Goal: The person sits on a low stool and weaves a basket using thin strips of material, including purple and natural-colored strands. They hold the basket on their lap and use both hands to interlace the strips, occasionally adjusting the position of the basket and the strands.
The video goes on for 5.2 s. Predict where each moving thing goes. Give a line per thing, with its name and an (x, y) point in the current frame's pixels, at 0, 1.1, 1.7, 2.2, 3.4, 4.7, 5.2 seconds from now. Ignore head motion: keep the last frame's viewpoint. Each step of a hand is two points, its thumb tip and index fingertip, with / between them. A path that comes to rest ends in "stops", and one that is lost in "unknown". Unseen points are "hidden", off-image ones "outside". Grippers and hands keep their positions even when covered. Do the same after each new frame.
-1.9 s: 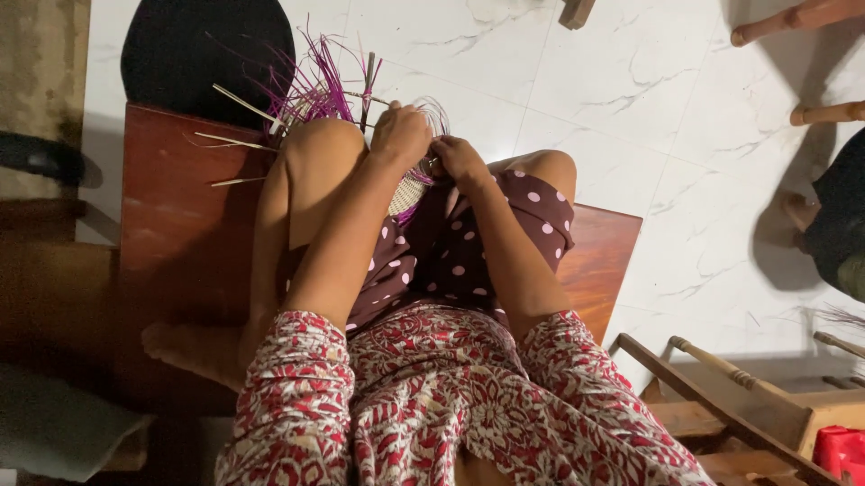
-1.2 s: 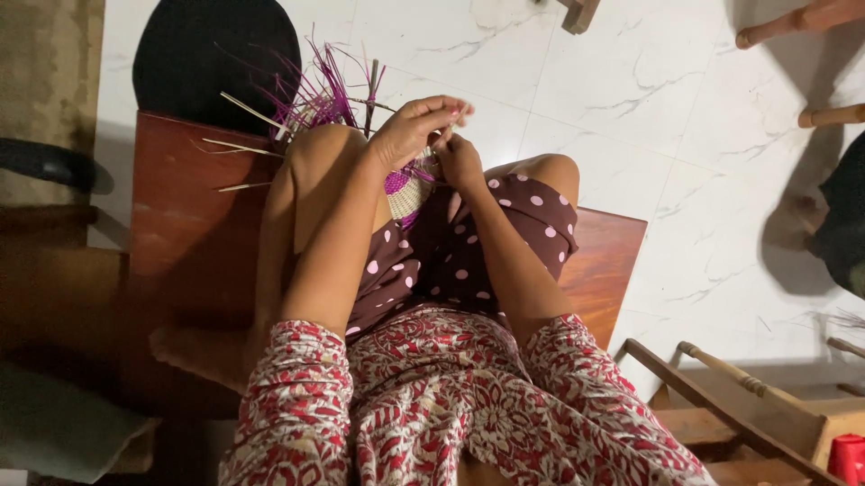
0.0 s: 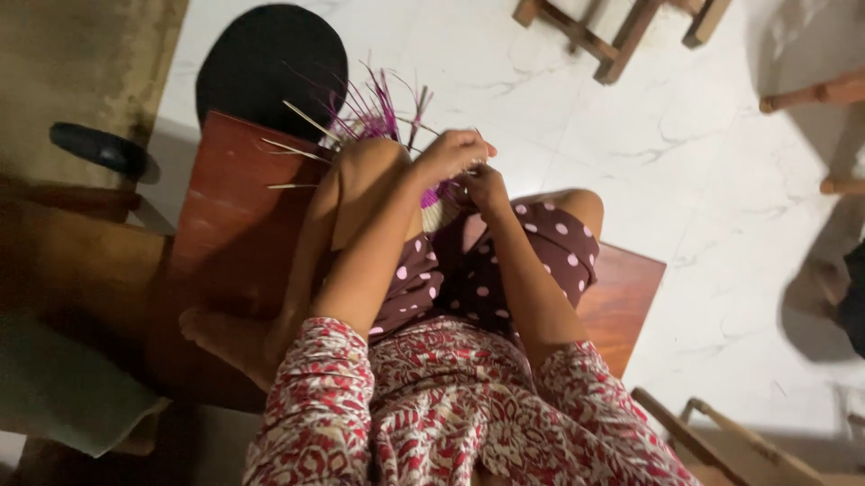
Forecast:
purple and natural woven basket: (412, 175) (428, 185) (428, 183) (422, 187) (417, 177) (422, 175) (425, 176)
left hand: (490, 160)/(493, 162) (441, 154)/(437, 159) (438, 163)/(434, 169) (439, 161)/(430, 163) (440, 176)/(432, 170) (442, 170)/(440, 173) (439, 168)/(436, 171)
right hand: (457, 175)/(464, 169) (459, 183)/(460, 176) (468, 182)/(469, 173) (445, 193)/(446, 189) (440, 200)/(440, 189) (455, 190)/(457, 175) (467, 181)/(464, 169)

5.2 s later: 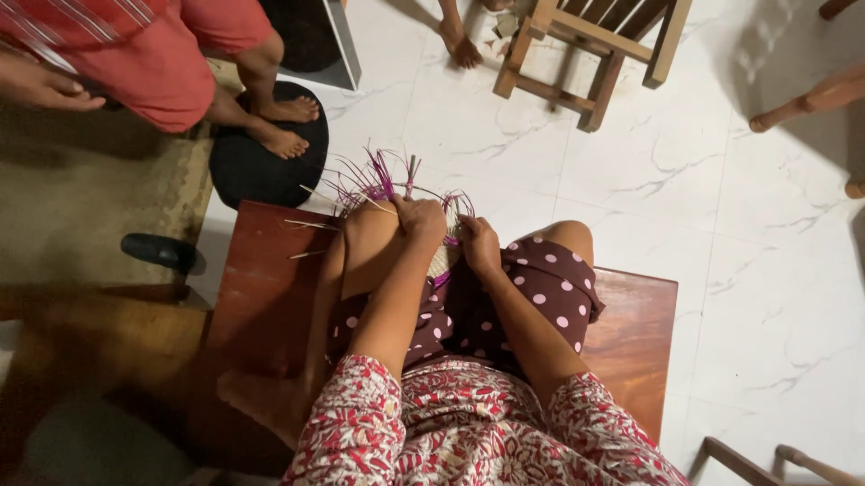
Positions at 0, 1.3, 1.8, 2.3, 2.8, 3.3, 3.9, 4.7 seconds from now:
thin natural-colored weaving strip: hidden hidden hidden hidden hidden (321, 216) (421, 190) (441, 223)
left hand: (429, 215)/(430, 220) (427, 207)/(423, 207) (335, 233)/(330, 237) (323, 249)/(325, 237) (324, 251)/(328, 244) (321, 255)/(326, 248) (409, 191)/(404, 190) (429, 230)/(428, 220)
right hand: (462, 227)/(458, 217) (438, 250)/(434, 237) (438, 250)/(428, 228) (438, 251)/(430, 228) (462, 229)/(462, 218) (461, 227)/(459, 220) (464, 223)/(466, 222) (452, 227)/(454, 219)

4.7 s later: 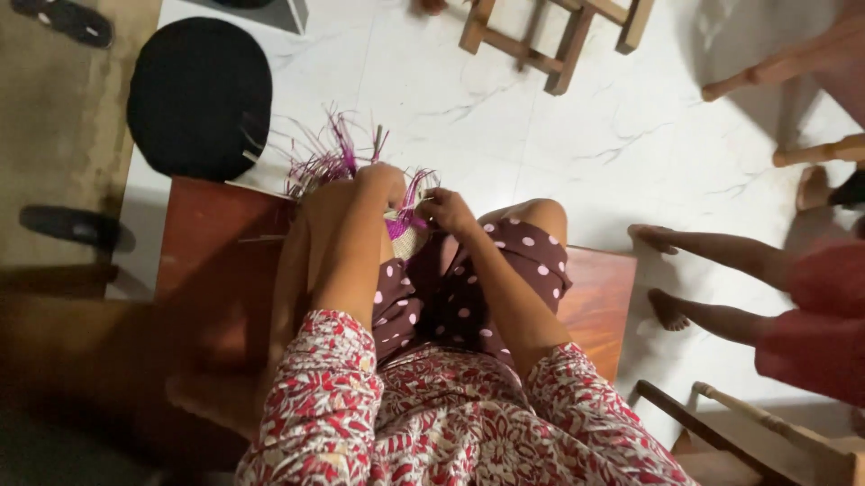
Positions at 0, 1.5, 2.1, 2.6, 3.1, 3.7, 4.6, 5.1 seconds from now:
thin natural-colored weaving strip: (406, 203) (407, 209) hidden hidden (417, 199) (410, 191) (410, 160) (422, 176)
right hand: (417, 208)/(419, 198) (423, 206)/(424, 195) (396, 224)/(403, 214) (401, 227)/(403, 228) (409, 176)/(410, 185) (401, 196)/(409, 196) (391, 220)/(405, 216) (410, 204)/(411, 216)

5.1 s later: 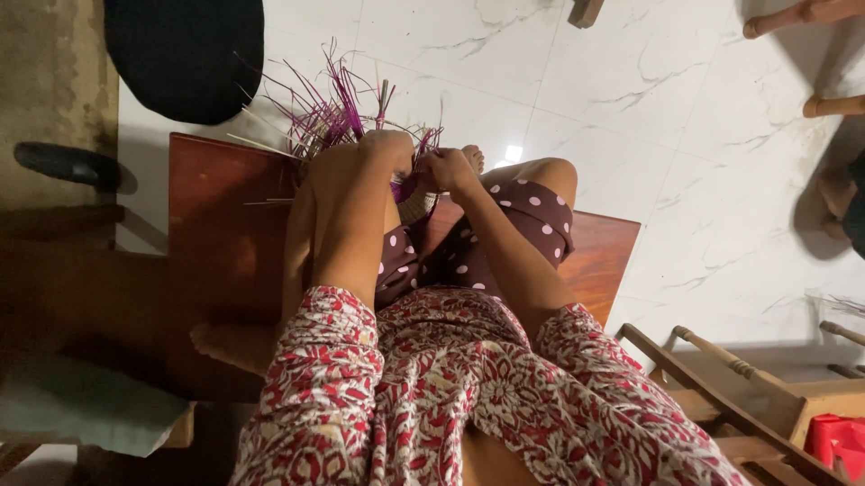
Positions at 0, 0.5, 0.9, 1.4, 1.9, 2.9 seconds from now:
left hand: (399, 172)/(397, 164) (402, 171)/(399, 157) (405, 166)/(401, 159) (404, 160)/(400, 161) (400, 161)/(397, 161) (407, 155)/(406, 153)
right hand: (422, 158)/(423, 171) (415, 159)/(425, 164) (415, 164)/(420, 166) (406, 183)/(416, 186) (404, 179)/(422, 165) (415, 167)/(422, 166)

